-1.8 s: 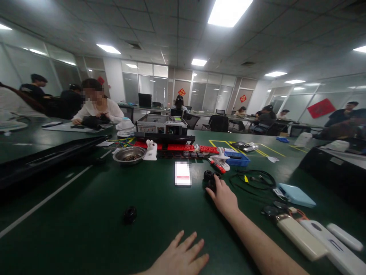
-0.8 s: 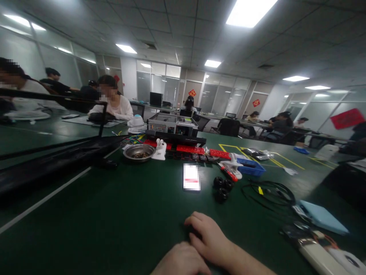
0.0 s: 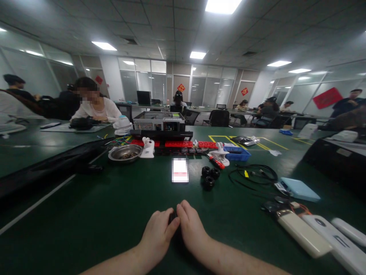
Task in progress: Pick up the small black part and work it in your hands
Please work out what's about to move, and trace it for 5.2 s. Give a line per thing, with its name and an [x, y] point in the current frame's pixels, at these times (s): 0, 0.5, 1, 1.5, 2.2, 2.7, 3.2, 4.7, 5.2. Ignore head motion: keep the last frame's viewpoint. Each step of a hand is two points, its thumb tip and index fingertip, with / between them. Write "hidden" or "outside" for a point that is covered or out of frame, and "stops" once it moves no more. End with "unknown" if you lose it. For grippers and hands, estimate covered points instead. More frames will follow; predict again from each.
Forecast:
small black cylindrical plastic part: [173, 218] [175, 212] [169, 216] [167, 214] [167, 210] [169, 213] [168, 211] stops
left hand: [181, 216]/[178, 222] [172, 209]/[176, 219] [167, 205]/[169, 224] [165, 203]/[169, 218] [170, 208]/[172, 213] [174, 217]/[174, 207] [170, 209]/[173, 207] [172, 211]/[173, 209] [168, 203]/[172, 209]
right hand: [177, 205]/[180, 216] [172, 210]/[172, 211] [172, 229]/[167, 209] [172, 222]/[169, 207] [173, 220]/[172, 206] [175, 210]/[176, 213] [175, 211]/[174, 215] [174, 213]/[176, 208] [172, 221]/[169, 203]

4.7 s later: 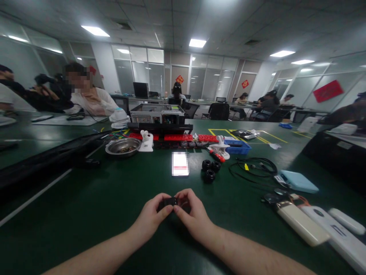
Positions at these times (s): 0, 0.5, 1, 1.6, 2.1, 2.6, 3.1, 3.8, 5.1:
left hand: [173, 204]/[174, 203] [169, 197]/[173, 203] [171, 201]/[173, 200] [176, 209]/[174, 205] [171, 200]/[172, 207] [175, 206]/[175, 202] [174, 204]/[174, 197] [172, 202]/[172, 196] [176, 209]/[176, 200]
right hand: [175, 206]/[177, 201] [174, 215]/[171, 197] [175, 206]/[176, 209] [177, 201]/[178, 204] [174, 215]/[172, 198] [175, 204]/[178, 207] [178, 200]/[180, 206] [178, 205]/[176, 194] [177, 200]/[177, 209]

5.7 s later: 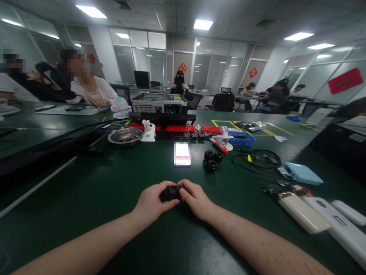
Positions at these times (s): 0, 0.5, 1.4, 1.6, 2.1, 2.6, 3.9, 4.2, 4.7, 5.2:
left hand: [177, 200]/[177, 188] [177, 201]/[177, 187] [176, 200]/[177, 187] [176, 201]/[179, 188] [175, 195]/[174, 192] [176, 199]/[177, 187] [175, 191]/[176, 189] [174, 191]/[174, 187] [174, 191]/[174, 187] [175, 198]/[176, 185]
right hand: [179, 190]/[177, 190] [178, 190]/[176, 187] [179, 189]/[173, 189] [181, 185]/[178, 197] [176, 200]/[173, 184] [179, 187]/[180, 195] [176, 195]/[176, 188] [177, 191]/[178, 188] [175, 201]/[176, 188] [177, 190]/[183, 199]

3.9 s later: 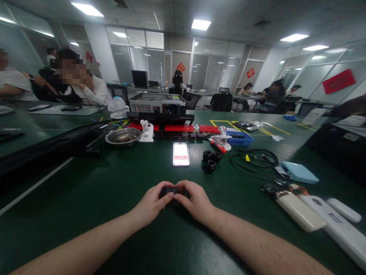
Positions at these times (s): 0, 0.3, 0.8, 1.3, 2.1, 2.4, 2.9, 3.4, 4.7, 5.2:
left hand: [174, 191]/[175, 189] [173, 191]/[173, 188] [173, 191]/[173, 188] [174, 199]/[175, 186] [173, 193]/[174, 185] [171, 187]/[173, 184] [171, 189]/[172, 182] [170, 185]/[171, 184] [170, 187]/[172, 182] [173, 193]/[173, 183]
right hand: [175, 196]/[175, 189] [176, 192]/[177, 189] [174, 202]/[174, 189] [175, 190]/[182, 200] [177, 190]/[179, 198] [176, 197]/[174, 185] [178, 188]/[178, 194] [175, 195]/[174, 187] [174, 198]/[175, 190] [178, 188]/[178, 192]

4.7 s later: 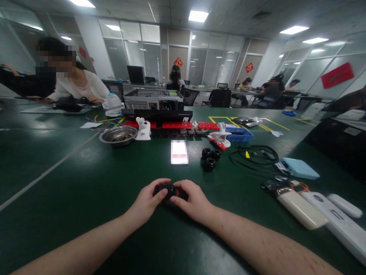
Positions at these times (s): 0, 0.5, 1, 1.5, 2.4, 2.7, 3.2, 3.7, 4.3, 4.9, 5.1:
right hand: [172, 199]/[172, 190] [176, 189]/[176, 192] [173, 199]/[170, 187] [174, 194]/[173, 192] [173, 199]/[172, 188] [174, 191]/[177, 197] [171, 197]/[173, 190] [171, 201]/[172, 189] [172, 198]/[173, 191] [172, 195]/[177, 197] [171, 197]/[175, 194]

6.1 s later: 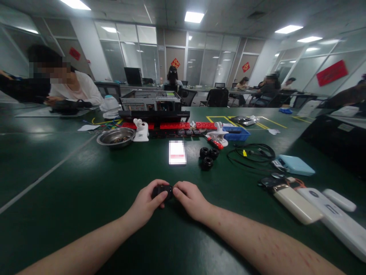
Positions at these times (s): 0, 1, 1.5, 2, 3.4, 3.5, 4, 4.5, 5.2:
right hand: [172, 190]/[173, 196] [170, 196]/[173, 196] [170, 194]/[172, 191] [169, 200]/[170, 190] [170, 195]/[173, 197] [169, 198]/[171, 194] [169, 195]/[175, 199] stops

